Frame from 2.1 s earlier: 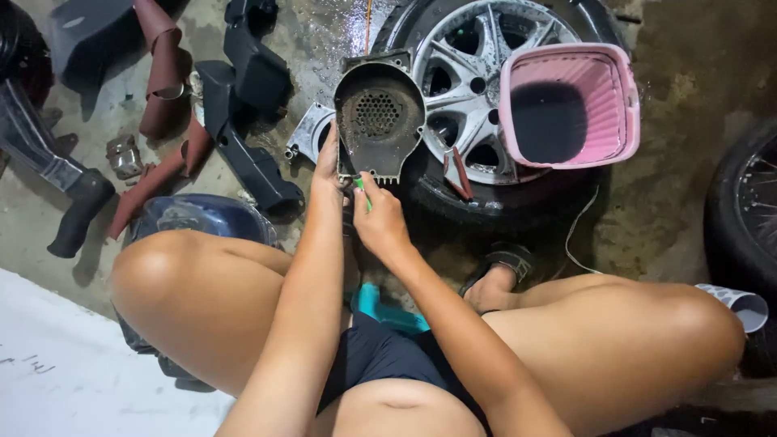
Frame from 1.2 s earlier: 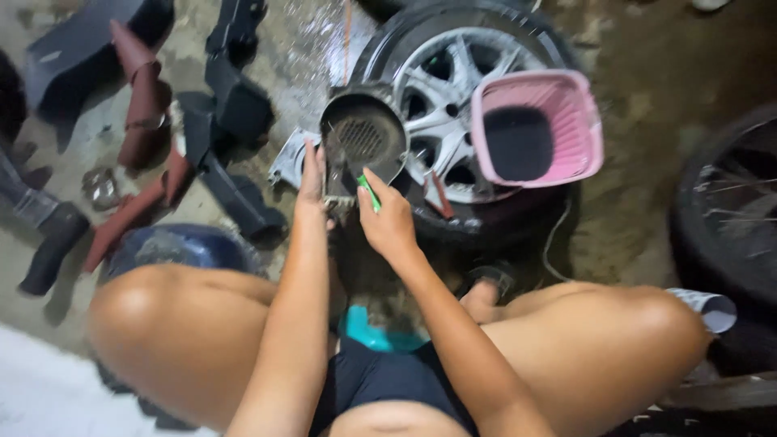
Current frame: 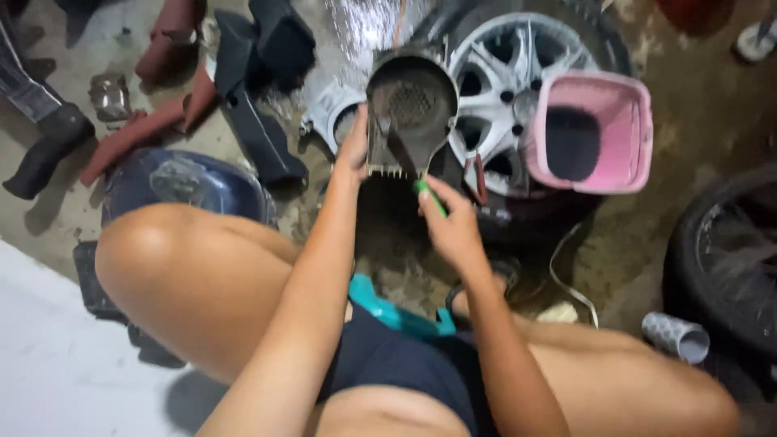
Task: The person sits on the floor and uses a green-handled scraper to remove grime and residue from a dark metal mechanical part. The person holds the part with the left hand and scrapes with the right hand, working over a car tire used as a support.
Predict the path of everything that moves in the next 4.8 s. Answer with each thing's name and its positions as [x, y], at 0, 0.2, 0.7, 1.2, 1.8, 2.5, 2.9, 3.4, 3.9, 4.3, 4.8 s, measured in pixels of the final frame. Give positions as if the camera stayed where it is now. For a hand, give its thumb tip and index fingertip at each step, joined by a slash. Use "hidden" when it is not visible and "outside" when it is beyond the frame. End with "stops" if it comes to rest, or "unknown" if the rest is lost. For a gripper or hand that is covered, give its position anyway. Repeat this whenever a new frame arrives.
green-handled scraper: [416, 181] [396, 183] [371, 188] [372, 181] [375, 174] [378, 159] [380, 165] [378, 184] [381, 179] [390, 166] [447, 177]
left hand: [364, 103]/[372, 102] [360, 101]/[375, 99] [358, 106]/[371, 103] [353, 109]/[370, 110] [357, 109]/[376, 107] [351, 101]/[373, 102] [358, 109]/[381, 109] [361, 100]/[380, 100] [354, 108]/[362, 101] [353, 105]/[363, 96] [381, 106]/[370, 86]
right hand: [426, 195]/[425, 180] [403, 198]/[404, 178] [374, 206]/[381, 186] [375, 196]/[382, 178] [376, 186]/[382, 172] [379, 171]/[385, 153] [381, 178]/[386, 161] [381, 199]/[387, 181] [386, 191]/[386, 178] [396, 179]/[397, 163] [462, 196]/[456, 177]

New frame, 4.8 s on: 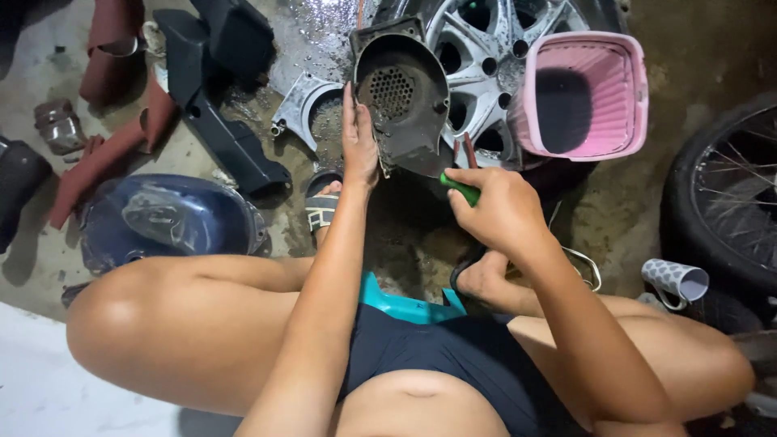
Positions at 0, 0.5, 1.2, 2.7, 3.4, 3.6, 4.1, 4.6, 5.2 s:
dark metal fan cover: [402, 95] [403, 92] [409, 94] [409, 96] [410, 97] [413, 94] [416, 88] [422, 86] [424, 88]
green-handled scraper: [439, 177] [447, 161] [438, 171] [455, 168] [447, 166] [440, 159] [443, 158] [433, 157] [436, 163]
left hand: [357, 105]/[342, 82] [363, 99]/[352, 82] [371, 108]/[367, 98] [371, 93]/[360, 83] [374, 32]/[360, 25] [368, 41]/[367, 36] [369, 52]/[357, 43] [382, 56]/[375, 43] [385, 55]/[373, 40]
right hand: [457, 197]/[449, 175] [460, 170]/[457, 162] [447, 185]/[445, 179] [470, 184]/[460, 164] [450, 177]/[440, 155] [444, 171]/[440, 156] [449, 169]/[445, 153] [436, 169]/[431, 146] [438, 176]/[438, 158]

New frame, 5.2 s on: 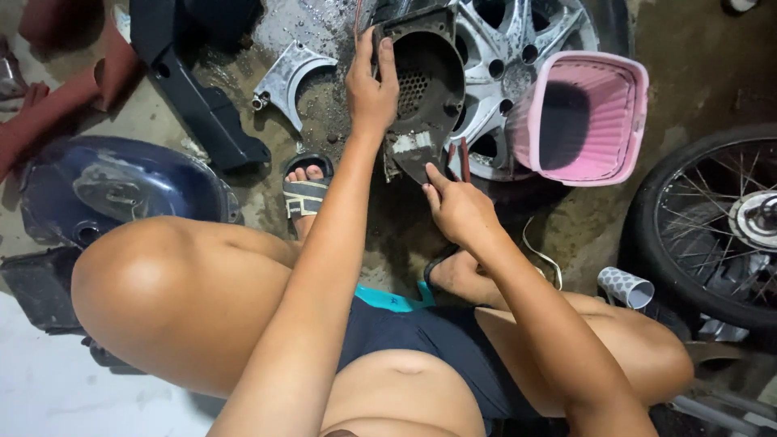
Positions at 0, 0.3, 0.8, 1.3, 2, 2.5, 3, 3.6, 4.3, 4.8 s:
green-handled scraper: [426, 171] [428, 163] [429, 170] [427, 156] [425, 150] [428, 160] [423, 160] [419, 165] [424, 169] [416, 160]
left hand: [388, 49]/[375, 26] [389, 51]/[377, 26] [392, 52]/[380, 29] [388, 45]/[399, 43] [388, 48]/[378, 28] [389, 41]/[395, 32] [387, 46]/[397, 51] [392, 50]/[393, 37] [428, 23]/[421, 0] unknown
right hand: [427, 186]/[428, 164] [427, 179]/[428, 155] [428, 184]/[431, 162] [424, 172]/[429, 149] [416, 161]/[428, 135] [429, 176]/[429, 153] [422, 176]/[423, 153] [419, 183]/[419, 158] [425, 187]/[425, 161] [411, 178]/[416, 150]

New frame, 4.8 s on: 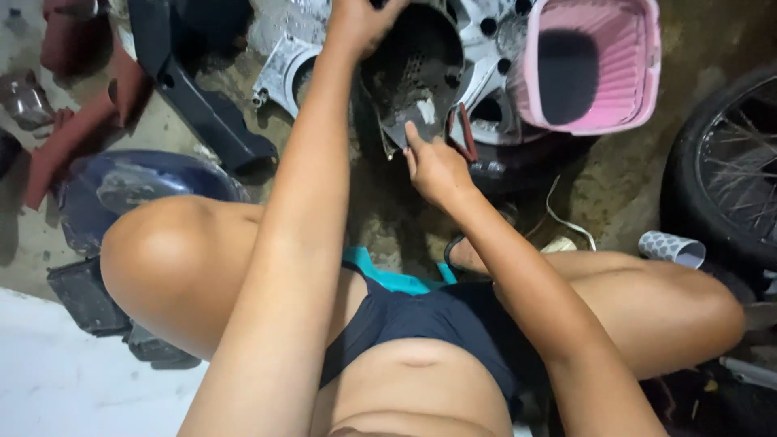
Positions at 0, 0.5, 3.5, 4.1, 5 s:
green-handled scraper: [409, 134] [420, 139] [440, 133] [439, 129] [447, 116]
right hand: [406, 152]/[408, 124] [418, 159]/[418, 129] [437, 155]/[437, 129] [435, 144]/[437, 119] [455, 140]/[445, 113]

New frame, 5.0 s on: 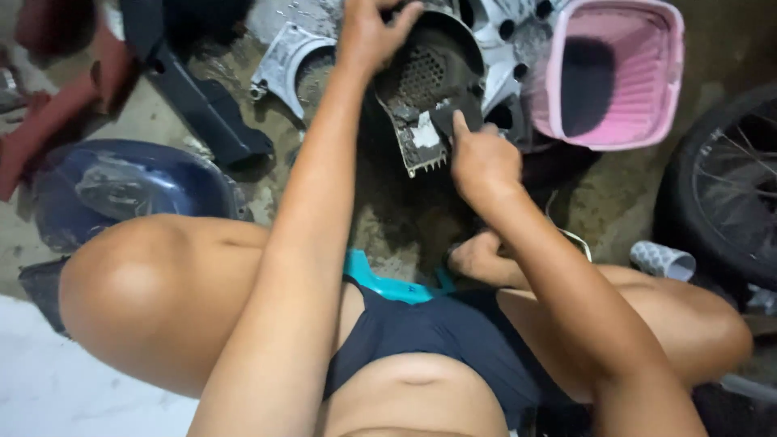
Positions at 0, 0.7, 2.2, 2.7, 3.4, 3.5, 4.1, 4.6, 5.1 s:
dark metal fan cover: [429, 85] [431, 85] [429, 90] [431, 93] [437, 92] [438, 94] [448, 108] stops
green-handled scraper: [458, 123] [463, 125] [458, 131] [461, 134] [501, 153] [501, 158] [528, 202] [516, 206] [520, 206]
left hand: [415, 8]/[398, 4] [412, 10]/outside [417, 18]/[407, 5] [417, 19]/[408, 6] [427, 18]/outside [435, 13]/outside [447, 232]/[440, 226] [443, 211]/[438, 214] [461, 218]/[448, 217]
right hand: [465, 148]/[455, 119] [473, 159]/[463, 117] [461, 147]/[466, 142] [479, 150]/[459, 135] [500, 174]/[503, 144] [498, 177]/[498, 145] [532, 177]/[526, 151] [518, 186]/[513, 161] [520, 184]/[515, 158]

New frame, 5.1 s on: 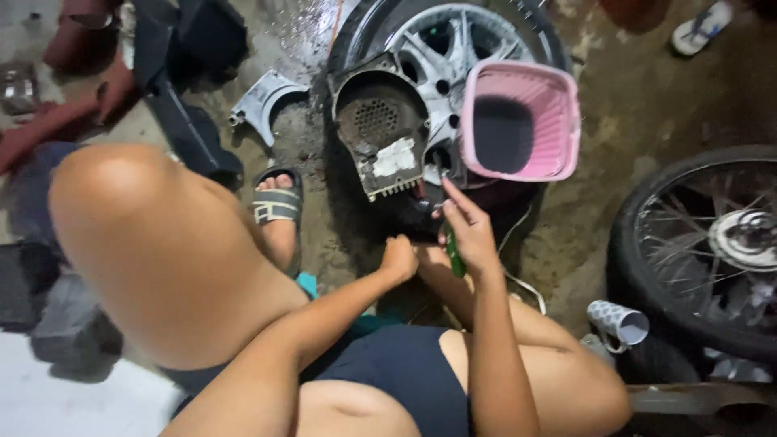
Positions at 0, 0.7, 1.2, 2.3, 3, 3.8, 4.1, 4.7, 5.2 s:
green-handled scraper: [448, 222] [447, 219] [453, 226] [471, 152] [420, 163] [409, 175] [411, 171] [413, 166] [409, 165]
left hand: [415, 249]/[404, 248] [413, 246]/[404, 247] [408, 242]/[406, 243] [351, 136]/[331, 127] [354, 120]/[329, 119] [369, 78]/[364, 53] [352, 91]/[354, 63] [366, 72]/[361, 46] [370, 75]/[362, 60]
right hand: [446, 201]/[444, 180] [448, 204]/[447, 181] [450, 202]/[452, 178] [474, 175]/[464, 145] [423, 193]/[417, 162] [407, 192]/[415, 170] [416, 192]/[421, 170] [415, 185]/[415, 170] [411, 185]/[416, 170]

